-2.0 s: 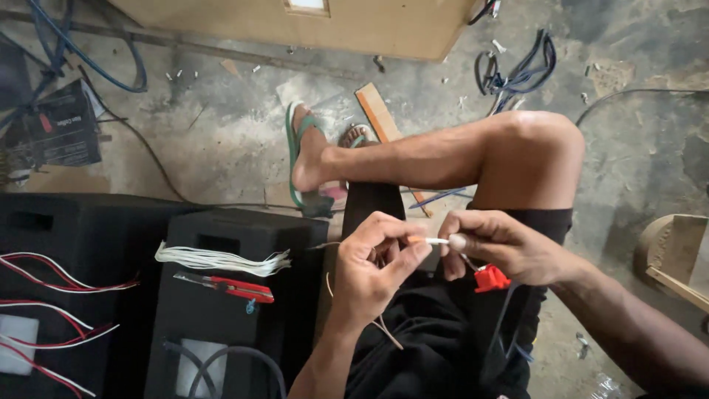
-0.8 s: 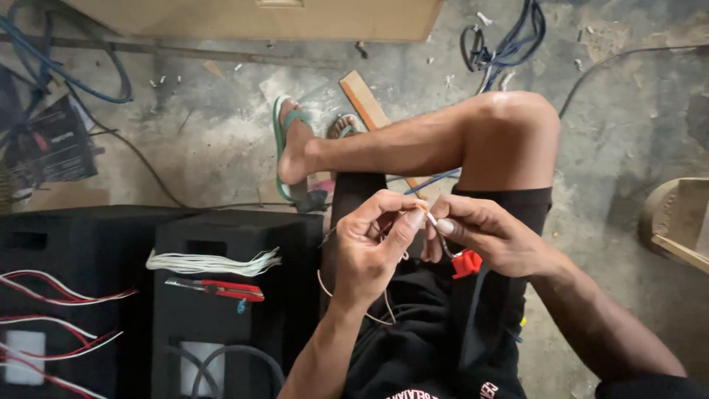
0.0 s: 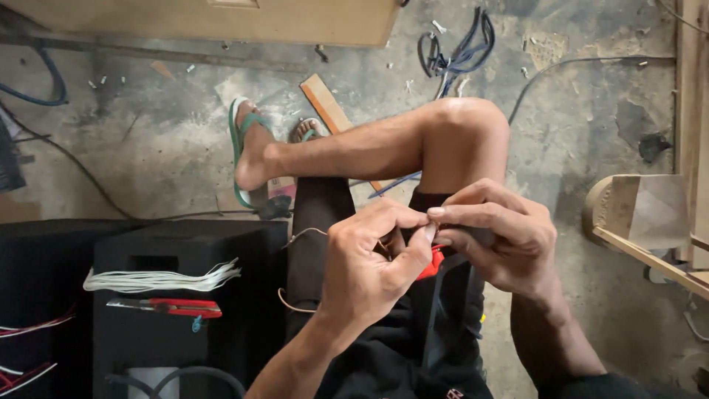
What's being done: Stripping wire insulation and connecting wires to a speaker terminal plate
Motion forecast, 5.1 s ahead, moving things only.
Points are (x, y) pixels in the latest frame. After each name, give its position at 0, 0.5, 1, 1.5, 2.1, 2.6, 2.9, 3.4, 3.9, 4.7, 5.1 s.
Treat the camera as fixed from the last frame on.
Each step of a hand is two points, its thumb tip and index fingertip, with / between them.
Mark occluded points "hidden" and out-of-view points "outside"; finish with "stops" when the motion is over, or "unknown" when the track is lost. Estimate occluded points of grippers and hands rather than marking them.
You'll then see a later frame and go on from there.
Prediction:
black speaker terminal plate with red connector and leads: (448, 297) (449, 302) (460, 311) (463, 343) (449, 337) (448, 318) (455, 322) (449, 320) (448, 324) (447, 331) (452, 329)
thin beige wire with copper ends: (297, 308) (297, 311) (302, 317) (362, 341) (354, 313) (330, 212) (330, 198) (329, 198) (329, 201) (347, 212) (346, 208)
left hand: (429, 226)/(431, 225) (425, 235)/(430, 228) (420, 229)/(426, 223) (376, 203)/(382, 206) (371, 236)/(366, 215) (397, 261)/(397, 240) (387, 257)/(388, 243) (413, 273)/(411, 256) (405, 278)/(404, 264) (404, 303)/(416, 304) (376, 260)/(379, 249)
right hand: (435, 235)/(431, 213) (433, 239)/(437, 220) (426, 235)/(435, 229) (410, 211)/(412, 214) (409, 255)/(412, 255) (431, 255)/(428, 253) (434, 263)/(433, 259) (429, 262)/(427, 259) (422, 267)/(418, 266) (411, 276)/(411, 278) (413, 289)/(410, 280)

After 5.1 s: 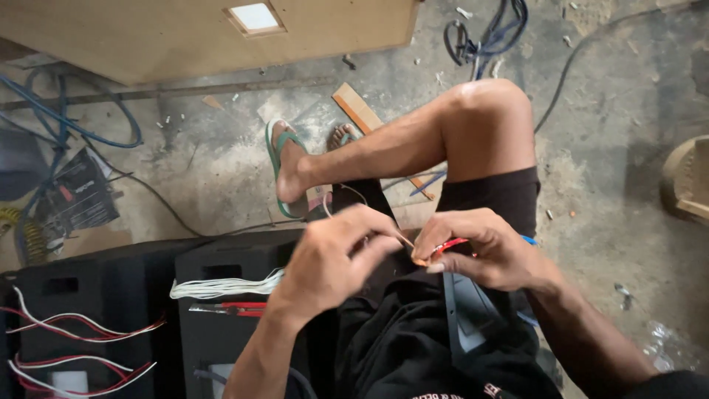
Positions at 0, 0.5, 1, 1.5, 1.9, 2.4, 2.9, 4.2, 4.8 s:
black speaker terminal plate with red connector and leads: (471, 307) (471, 307) (468, 301) (463, 295) (459, 298) (458, 296) (465, 298) (468, 305) (470, 305)
thin beige wire with copper ends: (359, 197) (368, 202) (363, 201) (358, 211) (369, 220) (342, 214) (351, 197) (365, 192) (360, 191)
left hand: (390, 244)/(392, 233) (409, 266)/(409, 251) (407, 246)/(405, 244) (339, 236)/(351, 227) (373, 234)/(364, 204) (396, 257)/(399, 244) (406, 252)/(405, 239) (413, 227)/(414, 218) (413, 230)/(413, 228)
right hand: (431, 271)/(426, 262) (421, 263)/(422, 260) (421, 250)/(416, 240) (430, 233)/(425, 228) (431, 243)/(427, 239) (436, 242)/(433, 234) (436, 242)/(433, 235) (442, 239)/(437, 229) (435, 240)/(431, 233)

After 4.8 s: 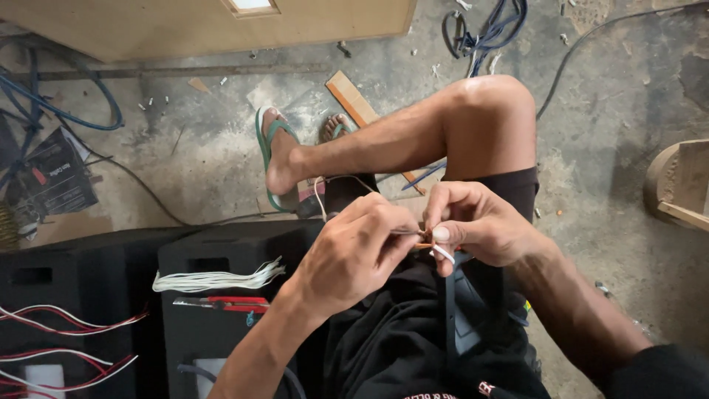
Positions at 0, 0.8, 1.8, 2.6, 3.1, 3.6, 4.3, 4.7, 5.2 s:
black speaker terminal plate with red connector and leads: (469, 301) (465, 304) (464, 299) (453, 308) (449, 317) (450, 309) (463, 298) (476, 292) (463, 300)
thin beige wire with copper ends: (361, 183) (375, 237) (378, 245) (308, 215) (308, 215) (292, 229) (315, 231) (325, 223) (324, 225)
left hand: (415, 225)/(415, 223) (388, 213)/(396, 208) (374, 257)/(377, 253) (388, 259)/(403, 239) (390, 269)/(397, 260) (379, 259)/(383, 253) (383, 223)/(385, 230) (385, 239)/(387, 236) (383, 238)/(384, 232)
right hand: (435, 235)/(431, 227) (433, 256)/(429, 249) (425, 234)/(423, 232) (416, 245)/(411, 248) (400, 257)/(396, 270) (394, 249)/(395, 251) (401, 222)/(407, 222) (396, 230)/(402, 229) (425, 243)/(415, 232)

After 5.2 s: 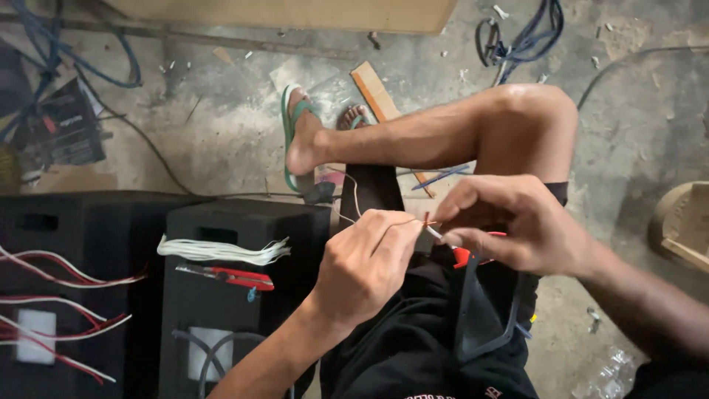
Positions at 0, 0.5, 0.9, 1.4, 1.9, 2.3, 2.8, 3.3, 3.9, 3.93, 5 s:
black speaker terminal plate with red connector and leads: (487, 299) (485, 299) (479, 306) (481, 300) (483, 302) (484, 304) (485, 304) (480, 303) (478, 301) (478, 302) (467, 306)
thin beige wire with copper ends: (357, 206) (356, 206) (359, 203) (364, 199) (363, 196) (364, 199) (378, 192) (357, 191) (340, 198) stops
left hand: (413, 228)/(418, 221) (410, 229)/(416, 217) (417, 211)/(421, 211) (419, 206)/(420, 205) (412, 200)/(413, 203) (416, 202)/(421, 200) (426, 224)/(427, 215) (417, 240)/(418, 238) (420, 239)/(422, 215) (419, 239)/(421, 216) (410, 222)/(413, 229)
right hand: (453, 239)/(445, 227) (438, 234)/(439, 228) (428, 221)/(431, 218) (430, 221)/(432, 222) (422, 210)/(427, 207) (424, 205)/(428, 201) (433, 218)/(440, 219) (428, 234)/(433, 233) (422, 231)/(430, 232) (421, 232)/(429, 232) (422, 241)/(419, 243)

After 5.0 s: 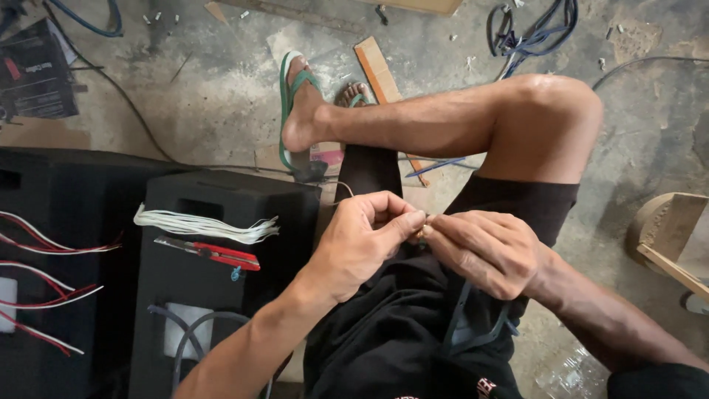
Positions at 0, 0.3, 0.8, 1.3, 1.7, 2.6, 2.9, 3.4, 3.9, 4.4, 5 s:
black speaker terminal plate with red connector and leads: (479, 313) (479, 315) (472, 329) (471, 308) (468, 306) (483, 299) stops
thin beige wire with copper ends: (347, 188) (346, 191) (337, 194) (340, 196) (335, 197) (345, 194) (348, 194) (356, 198) (353, 199) stops
left hand: (419, 217)/(421, 224) (416, 228)/(417, 237) (412, 233)/(410, 249) (411, 235)/(410, 252) (413, 240)/(407, 253) (413, 246)/(408, 259) (416, 249)/(411, 258) (414, 259)/(409, 266) (412, 257)/(405, 265) (408, 246)/(401, 253) (411, 244)/(405, 252)
right hand: (436, 240)/(430, 241) (437, 247)/(431, 254) (430, 250)/(418, 250) (442, 252)/(432, 239) (432, 257)/(436, 251) (431, 258)/(439, 266) (431, 264)/(436, 269) (433, 272)/(443, 270) (431, 267)/(442, 267) (426, 257)/(437, 258) (433, 259)/(437, 258)

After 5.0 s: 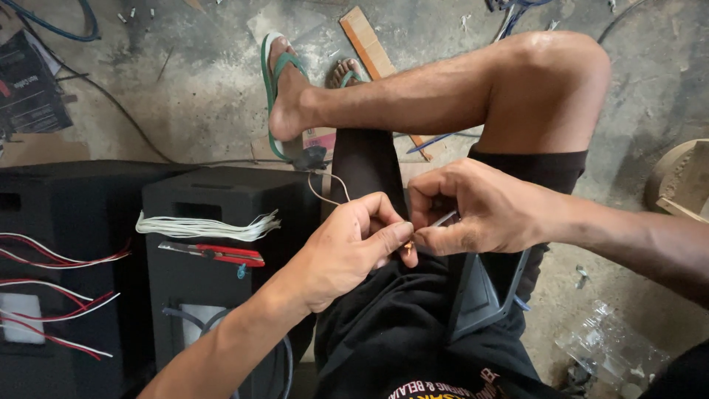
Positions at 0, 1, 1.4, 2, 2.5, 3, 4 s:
black speaker terminal plate with red connector and leads: (487, 286) (467, 303) (472, 297) (493, 303) (481, 307) stops
left hand: (407, 229)/(401, 239) (395, 219)/(401, 236) (405, 229)/(404, 243) (404, 230)/(404, 239) (408, 230)/(409, 244) (407, 225)/(411, 237) (407, 231)/(402, 242)
right hand: (430, 244)/(435, 243) (411, 239)/(414, 228) (434, 252)/(435, 251) (437, 246)/(427, 238) (431, 249)/(425, 240) (431, 249)/(439, 237) (426, 245)/(428, 237)

